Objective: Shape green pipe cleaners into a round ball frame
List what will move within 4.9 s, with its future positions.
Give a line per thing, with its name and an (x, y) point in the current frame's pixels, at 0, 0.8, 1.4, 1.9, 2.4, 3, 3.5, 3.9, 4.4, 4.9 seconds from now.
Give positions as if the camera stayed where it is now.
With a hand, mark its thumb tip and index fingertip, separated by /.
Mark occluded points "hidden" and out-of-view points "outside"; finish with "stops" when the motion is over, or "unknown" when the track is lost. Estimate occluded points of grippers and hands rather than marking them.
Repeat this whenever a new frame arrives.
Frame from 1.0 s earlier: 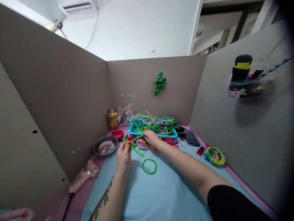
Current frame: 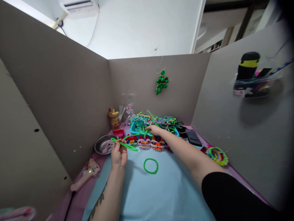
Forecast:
bunch of folded green pipe cleaners: (124, 144) (123, 147) (141, 155) (137, 153) (132, 151) (139, 156) (137, 156) (138, 155) (138, 155) (139, 157)
long green pipe cleaner: (129, 138) (127, 134) (154, 144) (155, 144) (156, 147) (161, 148) (161, 146) (160, 149) (162, 150) (163, 170)
left hand: (118, 141)/(118, 141) (117, 142)/(116, 142) (138, 145)/(138, 146) (133, 144)/(133, 144) (129, 144)/(130, 143) (137, 148)/(138, 146) (135, 146)/(136, 146) (135, 146)/(136, 146) (135, 146)/(136, 146) (137, 147)/(137, 148)
right hand: (150, 132)/(146, 130) (152, 128)/(148, 127) (168, 139)/(168, 139) (178, 141)/(174, 139) (180, 150)/(171, 149) (186, 141)/(184, 140) (186, 143)/(187, 143) (185, 143)/(185, 142) (189, 143)/(188, 143) (185, 149)/(182, 150)

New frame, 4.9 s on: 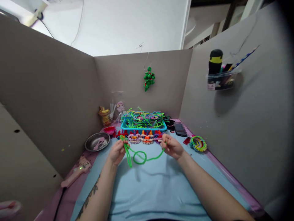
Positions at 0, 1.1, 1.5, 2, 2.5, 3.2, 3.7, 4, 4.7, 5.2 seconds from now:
bunch of folded green pipe cleaners: (127, 151) (142, 162) (144, 166) (141, 154) (135, 150) (133, 151) (134, 157) (133, 159) (132, 155) (135, 156)
long green pipe cleaner: (147, 160) (153, 151) (156, 148) (153, 142) (150, 142) (149, 141) (148, 143) (149, 145) (149, 144) (146, 148)
left hand: (125, 142)/(125, 143) (144, 157)/(145, 157) (147, 158)/(147, 161) (142, 149)/(143, 150) (135, 144)/(135, 144) (138, 145)/(137, 145) (140, 148)/(138, 148) (141, 149)/(139, 150) (139, 152)/(135, 152) (143, 151)/(139, 153)
right hand: (166, 140)/(164, 141) (155, 140)/(155, 142) (161, 134)/(162, 137) (162, 135)/(166, 138) (160, 137)/(164, 139) (161, 136)/(164, 137) (160, 137)/(163, 138) (159, 137)/(163, 138) (160, 136)/(162, 137) (149, 151)/(143, 148)

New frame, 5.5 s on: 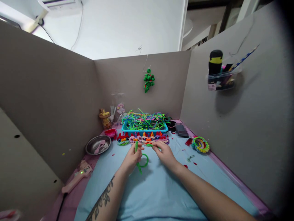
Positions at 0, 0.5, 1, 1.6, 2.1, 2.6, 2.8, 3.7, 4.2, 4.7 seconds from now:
bunch of folded green pipe cleaners: (138, 157) (143, 157) (137, 160) (145, 160) (146, 160) (149, 159) (145, 166) (146, 160) (149, 157) (149, 157)
long green pipe cleaner: (149, 145) (145, 157) hidden hidden hidden hidden hidden hidden hidden hidden
left hand: (141, 148)/(142, 146) (143, 148)/(148, 148) (139, 145)/(141, 151) (148, 153)/(152, 158) (148, 155)/(153, 162) (144, 152)/(151, 157) (145, 154)/(151, 157) (150, 156)/(153, 163) (151, 158)/(153, 165) (151, 159)/(153, 166)
right hand: (153, 147)/(150, 148) (145, 152)/(148, 153) (149, 148)/(148, 147) (152, 146)/(152, 149) (153, 149)/(150, 143) (155, 144)/(156, 148) (151, 149)/(153, 153) stops

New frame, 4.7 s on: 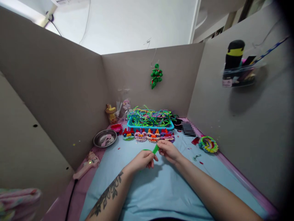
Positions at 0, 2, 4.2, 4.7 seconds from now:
bunch of folded green pipe cleaners: (154, 152) (131, 141) stops
yellow-green and blue pipe cleaner ornament: (209, 145) (196, 135) (204, 124) (185, 129)
left hand: (156, 154)/(158, 162) (134, 136)/(135, 139) stops
right hand: (157, 144)/(159, 148) (203, 135)/(205, 134) (200, 123)/(211, 119) (186, 127)/(186, 125)

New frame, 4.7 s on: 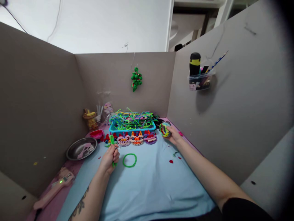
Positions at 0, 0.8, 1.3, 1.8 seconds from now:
bunch of folded green pipe cleaners: (113, 148) (112, 149) (124, 154) (124, 150)
yellow-green and blue pipe cleaner ornament: (165, 130) (163, 135) (165, 138) (165, 138)
left hand: (116, 143)/(117, 146) (114, 144)/(116, 147) (123, 150)/(123, 154) (124, 148)/(126, 152)
right hand: (166, 127)/(165, 126) (161, 138)/(164, 127) (132, 156)/(129, 150) (129, 158)/(125, 156)

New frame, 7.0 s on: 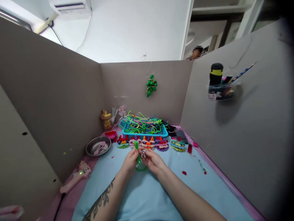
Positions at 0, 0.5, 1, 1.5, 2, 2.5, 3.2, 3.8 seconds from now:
left hand: (139, 149)/(141, 153) (136, 148)/(137, 153) (135, 148)/(136, 154) (139, 151)/(139, 157) (140, 153)/(139, 159) stops
right hand: (144, 150)/(145, 151) (140, 158)/(142, 158) (149, 163)/(139, 170) (150, 160)/(140, 170) (151, 157)/(141, 166) (150, 156)/(144, 165) (148, 157)/(144, 166) (148, 158)/(142, 168)

